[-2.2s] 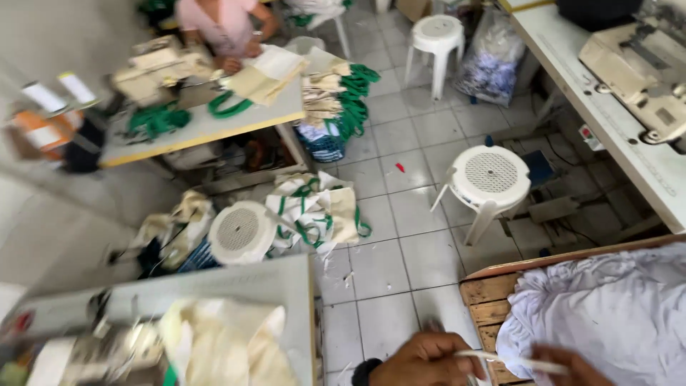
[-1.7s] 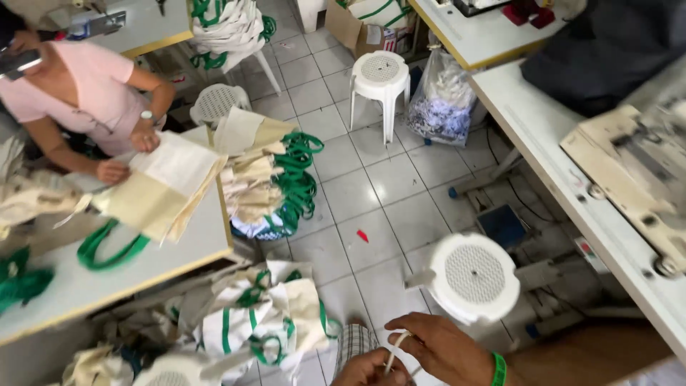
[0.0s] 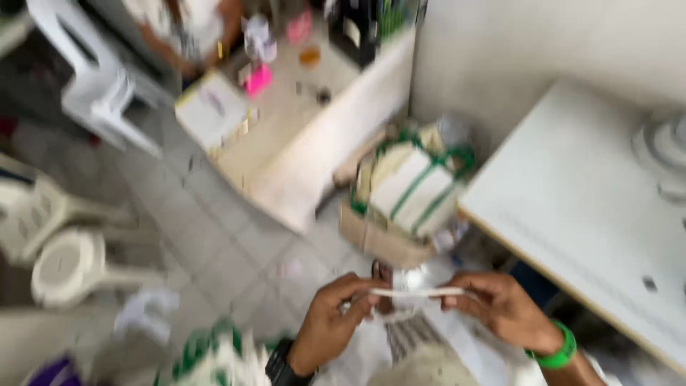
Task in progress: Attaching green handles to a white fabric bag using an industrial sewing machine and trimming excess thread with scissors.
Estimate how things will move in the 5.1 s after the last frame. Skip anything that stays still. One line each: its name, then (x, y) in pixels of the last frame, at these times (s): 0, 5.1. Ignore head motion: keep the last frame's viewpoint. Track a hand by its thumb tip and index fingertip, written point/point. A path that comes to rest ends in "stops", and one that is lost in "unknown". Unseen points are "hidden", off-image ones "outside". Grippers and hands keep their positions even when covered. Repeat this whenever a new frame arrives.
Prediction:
right hand: (445, 295)/(441, 300) outside

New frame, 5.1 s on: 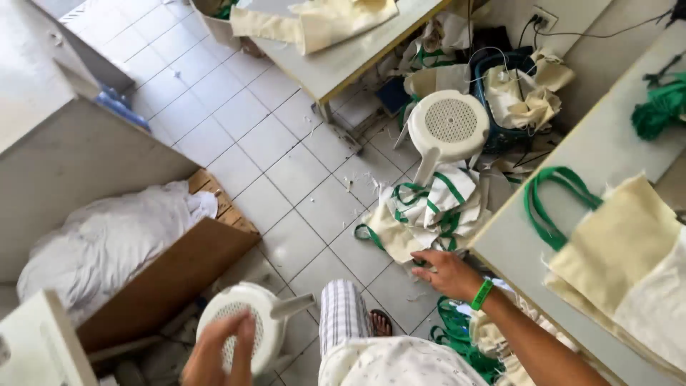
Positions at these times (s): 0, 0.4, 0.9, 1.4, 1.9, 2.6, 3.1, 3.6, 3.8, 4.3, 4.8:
cream and white fabric bag with green handles: (332, 19) (332, 19) (332, 19) (332, 19) (332, 19) (332, 19) (338, 3) (349, 4) (347, 16) (351, 12) (377, 28)
small dark thread snips: (421, 262) (419, 169) (417, 79) (415, 8) (406, 7) (406, 5) (411, 5) hidden hidden hidden hidden
left hand: (247, 289)/(245, 280) (297, 183)/(297, 185) (329, 56)/(317, 57) (332, 62)/(306, 63) (325, 56)/(304, 70) (345, 2)/outside outside (367, 4)/outside (364, 24)/(344, 17) (339, 6)/outside (435, 24)/(436, 26)
right hand: (413, 266)/(412, 250) (429, 143)/(433, 142) (407, 2)/(400, 2) (407, 7)/(404, 2) (399, 6)/(402, 4) (398, 7)/(402, 2) (405, 9)/(404, 7) (409, 13)/(399, 20) (411, 12)/(400, 19) outside outside/(401, 1)

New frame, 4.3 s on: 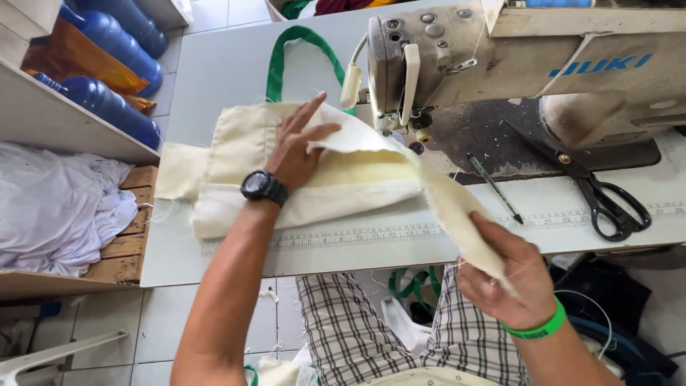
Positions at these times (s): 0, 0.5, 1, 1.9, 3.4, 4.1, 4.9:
cream and white fabric bag with green handles: (316, 172) (321, 250) (312, 238) (305, 222) stops
left hand: (317, 140)/(337, 121) (410, 379)/(416, 374) (285, 195)/(270, 171) (391, 196)/(377, 191) (411, 218)/(394, 187) (382, 203)/(384, 204) (397, 215)/(397, 199)
right hand: (476, 221)/(447, 227) (435, 243)/(407, 227) (403, 320)/(407, 316) (381, 312)/(355, 296) (421, 312)/(410, 311) (419, 312)/(413, 317) (433, 262)/(431, 248)

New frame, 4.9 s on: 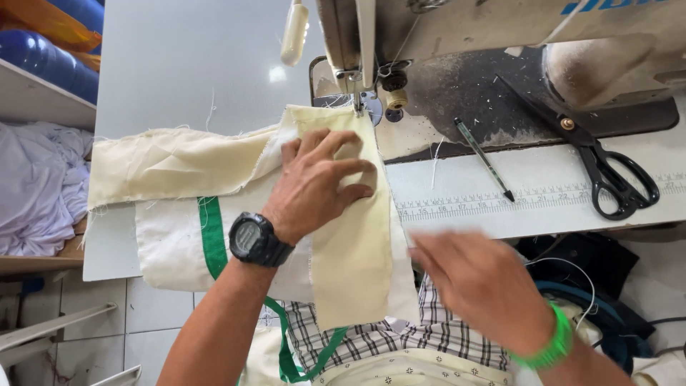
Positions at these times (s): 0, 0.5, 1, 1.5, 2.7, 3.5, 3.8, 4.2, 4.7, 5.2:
cream and white fabric bag with green handles: (268, 209) (254, 205) (256, 200) (260, 192) (259, 217) (260, 216) (262, 217) (265, 214) (258, 206) (255, 197)
left hand: (372, 195)/(372, 177) (361, 179)/(360, 125) (363, 178)/(359, 133) (359, 162)/(355, 115) (372, 327)/(378, 323) (384, 332)/(385, 328) (383, 332)/(389, 326) (383, 334)/(385, 331) (373, 224)/(374, 183) (370, 227)/(373, 190)
right hand: (409, 253)/(408, 237) (371, 199)/(373, 175) (368, 205)/(374, 172) (363, 187)/(371, 154) (386, 310)/(380, 304) (395, 317)/(394, 280) (394, 320)/(398, 281) (399, 306)/(382, 296) (392, 301)/(377, 294) (398, 310)/(376, 293)

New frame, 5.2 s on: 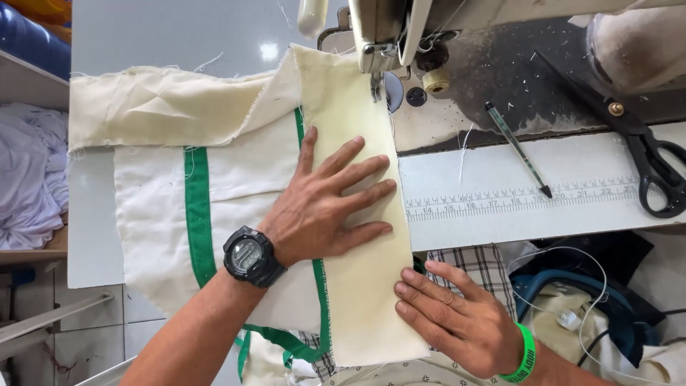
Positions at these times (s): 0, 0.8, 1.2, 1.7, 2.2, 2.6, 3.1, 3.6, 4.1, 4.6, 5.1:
cream and white fabric bag with green handles: (257, 198) (253, 151) (248, 131) (243, 99) (243, 83) (250, 94) (246, 89) (247, 79) (243, 57) (241, 34) (237, 8)
small dark thread snips: hidden hidden hidden (413, 160) (413, 173) (413, 183) (413, 196) (420, 177) (428, 157) (436, 138) hidden
left hand: (388, 230)/(391, 188) (378, 176)/(381, 138) (372, 151)/(366, 107) (369, 116)/(372, 64) (391, 154)/(374, 119) (376, 202)/(381, 195) (382, 186)/(384, 146) (373, 193)/(377, 154) (370, 173)/(375, 133) (367, 143)/(372, 104) (365, 113)/(363, 73)
right hand: (425, 325)/(398, 305) (402, 254)/(387, 244) (398, 224)/(382, 217) (398, 186)/(377, 183) (402, 178)/(376, 162) (390, 194)/(393, 187) (389, 218)/(392, 200) (389, 224)/(395, 201) (386, 200)/(391, 179) (380, 176)/(388, 150) (379, 155)/(387, 121)

